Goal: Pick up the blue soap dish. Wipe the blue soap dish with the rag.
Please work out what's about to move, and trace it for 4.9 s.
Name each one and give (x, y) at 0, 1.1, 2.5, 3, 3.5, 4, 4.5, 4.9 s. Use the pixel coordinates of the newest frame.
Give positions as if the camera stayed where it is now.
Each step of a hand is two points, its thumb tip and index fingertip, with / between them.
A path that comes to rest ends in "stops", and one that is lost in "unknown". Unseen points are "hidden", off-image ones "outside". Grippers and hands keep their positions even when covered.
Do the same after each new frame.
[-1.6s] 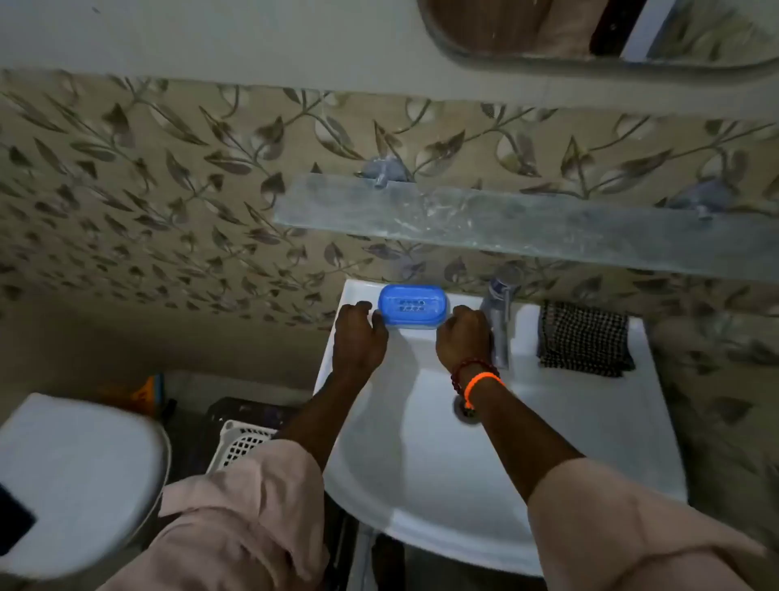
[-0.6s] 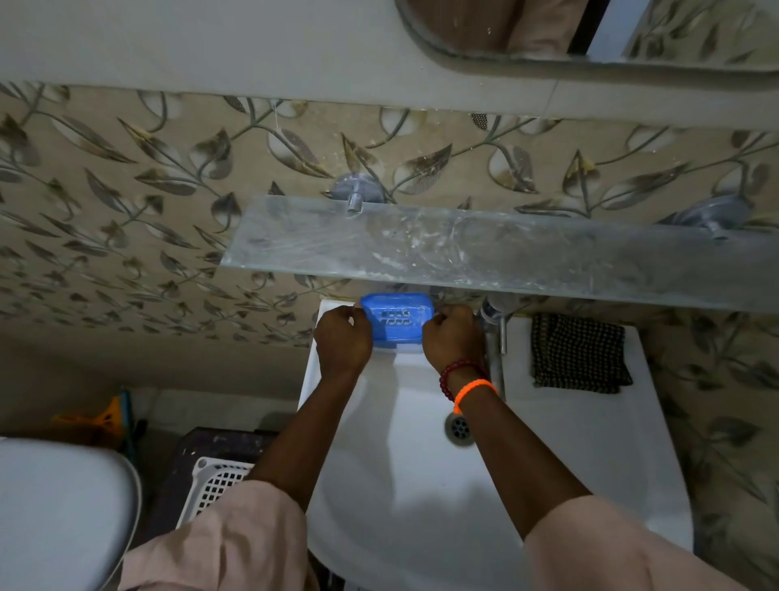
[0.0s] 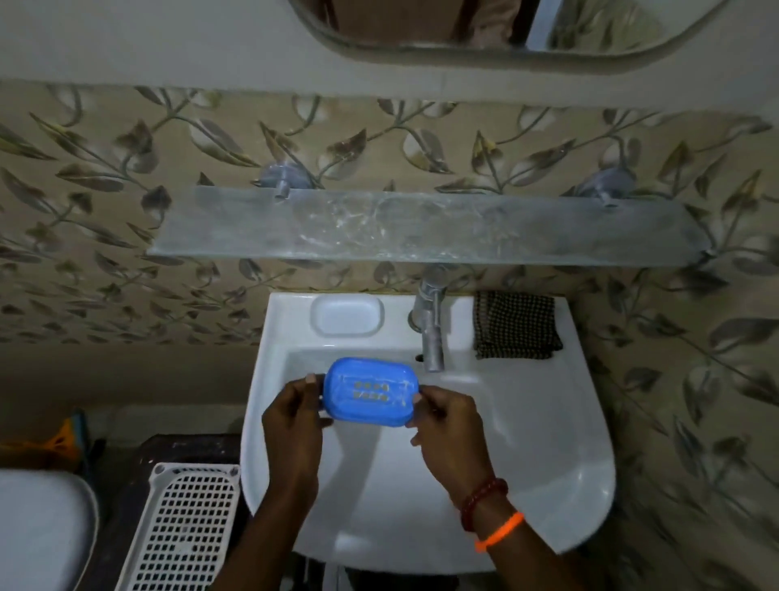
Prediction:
blue soap dish: (370, 391) (421, 439) (430, 447) (413, 448) (409, 443) (395, 453) (404, 457) (395, 437)
black and white checkered rag: (516, 324) (516, 324) (472, 446) (443, 442) (452, 493) (426, 448) (436, 509) (420, 557)
left hand: (311, 383)/(330, 379) (397, 399)/(448, 423) (410, 402)/(464, 405) (405, 411)/(455, 416) (388, 399)/(439, 405) (404, 406)/(459, 416) (387, 412)/(439, 409) (373, 405)/(429, 404)
right hand: (420, 398)/(401, 395) (499, 361)/(506, 333) (458, 430)/(463, 437) (435, 422)/(437, 417) (438, 420)/(444, 409) (403, 446)/(413, 418) (431, 434)/(435, 431) (388, 490)/(375, 481)

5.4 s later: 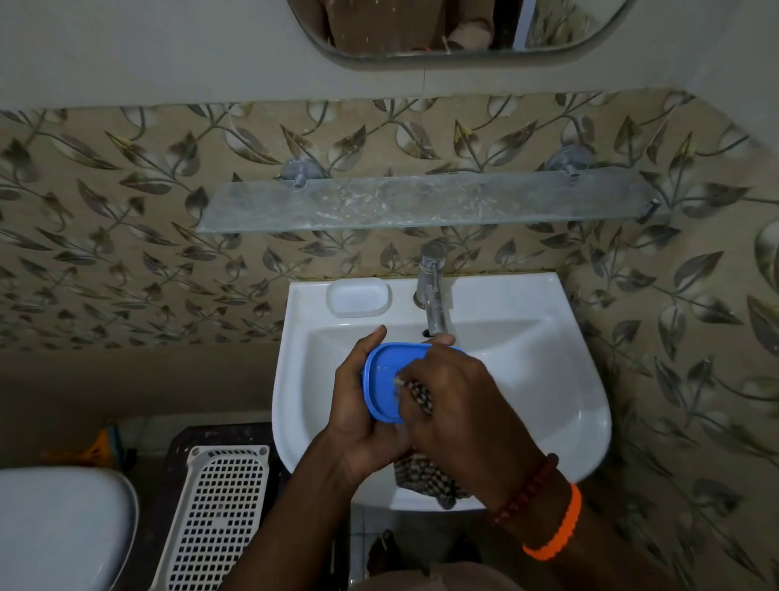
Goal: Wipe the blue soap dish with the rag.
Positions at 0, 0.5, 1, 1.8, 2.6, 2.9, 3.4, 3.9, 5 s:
blue soap dish: (396, 380) (383, 388) (382, 389) (380, 369) (383, 350) (379, 367) (381, 369) (387, 373) (375, 370)
black and white checkered rag: (422, 463) hidden hidden (419, 456) (409, 472) (486, 458) (444, 450) (437, 451) (414, 435)
left hand: (396, 333)/(446, 349) (404, 345)/(447, 363) (402, 346)/(444, 361) (360, 333)/(412, 334) (367, 324)/(413, 317) (350, 332)/(402, 325) (354, 336)/(397, 327) stops

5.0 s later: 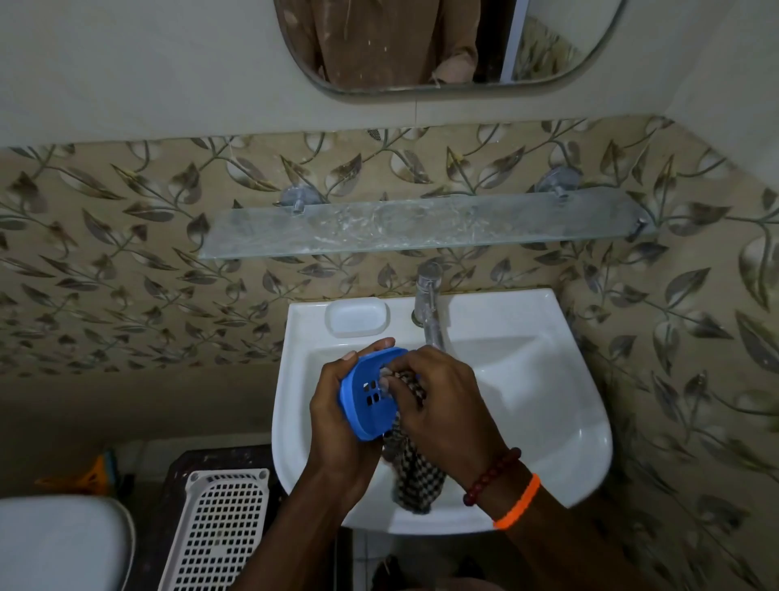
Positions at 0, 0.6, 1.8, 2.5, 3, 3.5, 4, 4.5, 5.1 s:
blue soap dish: (374, 392) (370, 397) (382, 397) (366, 380) (369, 382) (390, 386) (373, 366) (404, 383) (411, 385)
black and white checkered rag: (414, 457) (406, 463) (429, 441) (407, 420) (400, 430) (430, 461) (444, 480) (476, 441) (484, 415)
left hand: (359, 360)/(398, 352) (350, 363)/(394, 353) (364, 358)/(405, 359) (350, 343)/(397, 344) (353, 348)/(400, 345) (376, 351)/(410, 338) (345, 340)/(374, 318) (378, 352)/(387, 336) (450, 414)/(413, 330)
right hand: (389, 371)/(391, 371) (399, 363)/(398, 364) (408, 367)/(408, 363) (388, 402)/(372, 393) (387, 398)/(374, 375) (413, 374)/(422, 376) (409, 405)/(401, 402) (466, 372)/(464, 368) (464, 356)/(458, 335)

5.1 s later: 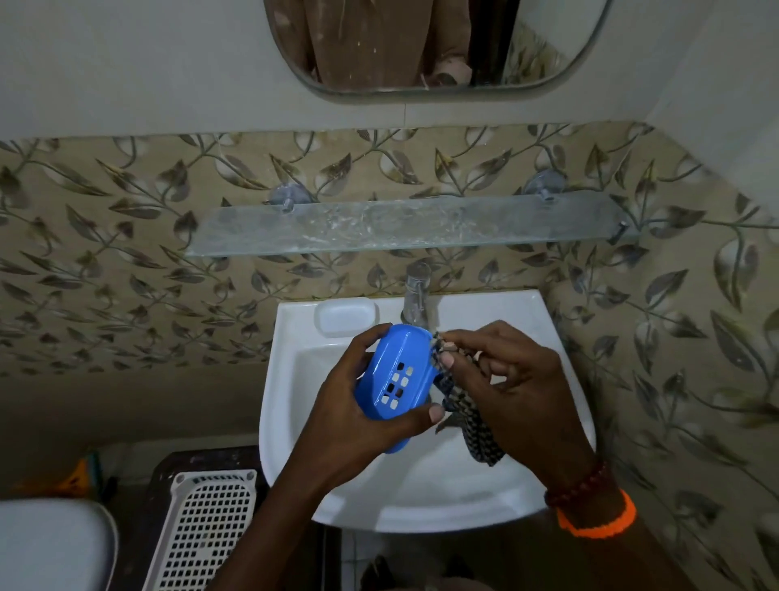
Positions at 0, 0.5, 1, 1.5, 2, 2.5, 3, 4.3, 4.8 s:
blue soap dish: (397, 383) (386, 373) (383, 373) (375, 369) (379, 366) (404, 400) (397, 406) (402, 381) (401, 412)
black and white checkered rag: (469, 412) (444, 409) (414, 474) (399, 490) (403, 470) (479, 463) (443, 470) (453, 425) (441, 457)
left hand: (435, 411)/(400, 329) (421, 402)/(387, 324) (393, 346)/(410, 361) (383, 343)/(395, 361) (377, 341)/(389, 377) (403, 334)/(425, 348) (394, 338)/(387, 398) (410, 326)/(425, 298) (394, 315)/(431, 366)
right hand: (449, 354)/(443, 333) (432, 363)/(422, 341) (391, 409)/(370, 384) (384, 426)/(363, 406) (397, 416)/(381, 394) (445, 366)/(428, 361) (410, 394)/(401, 380) (424, 345)/(415, 332) (405, 384)/(396, 366)

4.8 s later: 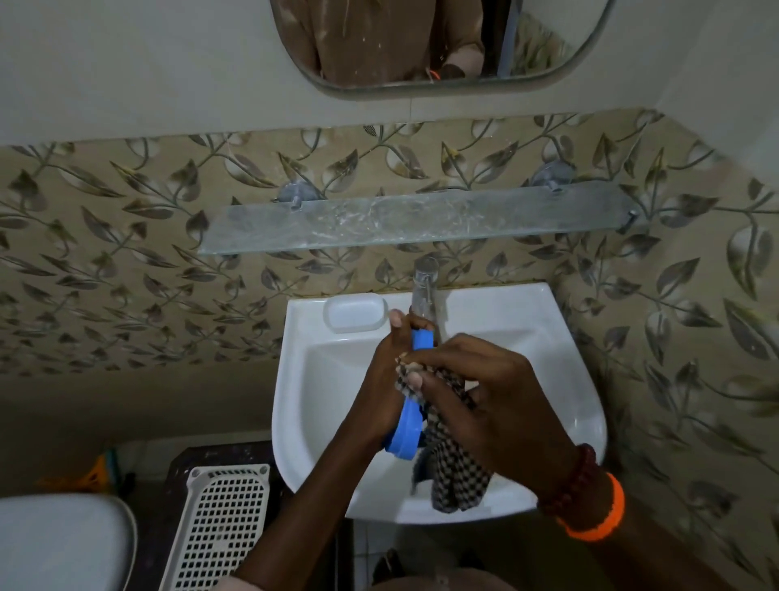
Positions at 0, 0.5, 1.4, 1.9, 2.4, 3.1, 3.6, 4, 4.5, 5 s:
blue soap dish: (411, 402) (408, 408) (390, 397) (389, 369) (391, 363) (430, 347) (440, 334) (421, 371) (413, 366) (402, 373)
black and white checkered rag: (452, 445) (454, 416) (445, 396) (404, 466) (393, 426) (466, 421) (450, 430) (462, 392) (445, 393) (452, 436)
left hand: (403, 307)/(440, 358) (419, 311)/(431, 361) (403, 303)/(396, 344) (385, 286)/(390, 327) (377, 313)/(388, 340) (413, 315)/(435, 296) (387, 321)/(445, 327) (412, 320)/(457, 309) (395, 305)/(450, 326) (389, 312)/(448, 335)
right hand: (415, 374)/(406, 357) (429, 345)/(420, 327) (440, 361)/(429, 344) (396, 437)/(373, 417) (398, 417)/(377, 392) (455, 315)/(447, 304) (433, 376)/(426, 357) (459, 309)/(452, 286) (413, 343)/(409, 324) (414, 325)/(406, 318)

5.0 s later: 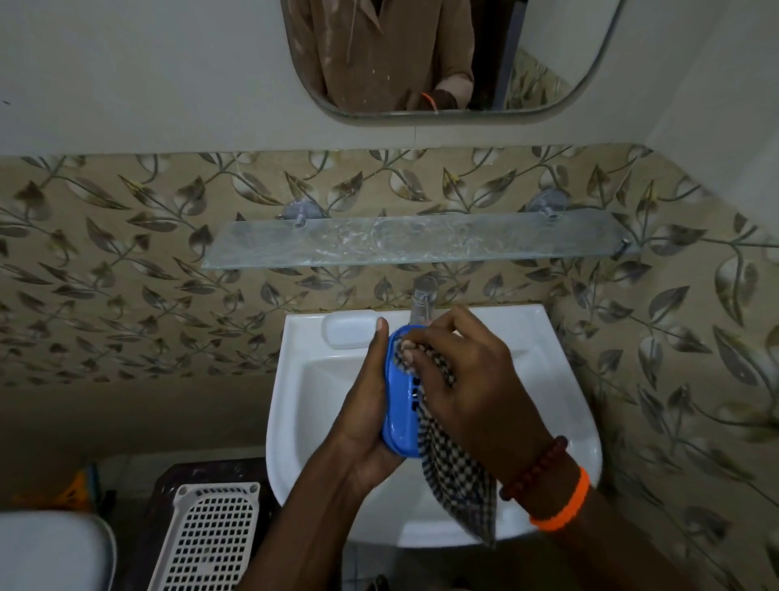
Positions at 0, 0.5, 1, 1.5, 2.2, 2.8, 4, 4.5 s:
blue soap dish: (403, 392) (396, 397) (376, 366) (362, 350) (381, 351) (383, 360) (392, 349) (377, 358)
black and white checkered rag: (453, 457) (444, 451) (428, 501) (423, 493) (411, 456) (480, 500) (420, 526) (411, 472)
left hand: (391, 331)/(449, 355) (379, 340)/(432, 351) (340, 322)/(411, 333) (323, 306)/(391, 314) (357, 300)/(422, 323) (338, 302)/(419, 328) (355, 306)/(429, 327) (352, 319)/(418, 330)
right hand: (417, 344)/(409, 338) (409, 335)/(404, 329) (403, 397)/(405, 393) (397, 392)/(396, 390) (401, 355)/(401, 346) (419, 404)/(412, 404) (388, 412)/(385, 418) (397, 368)/(399, 359)

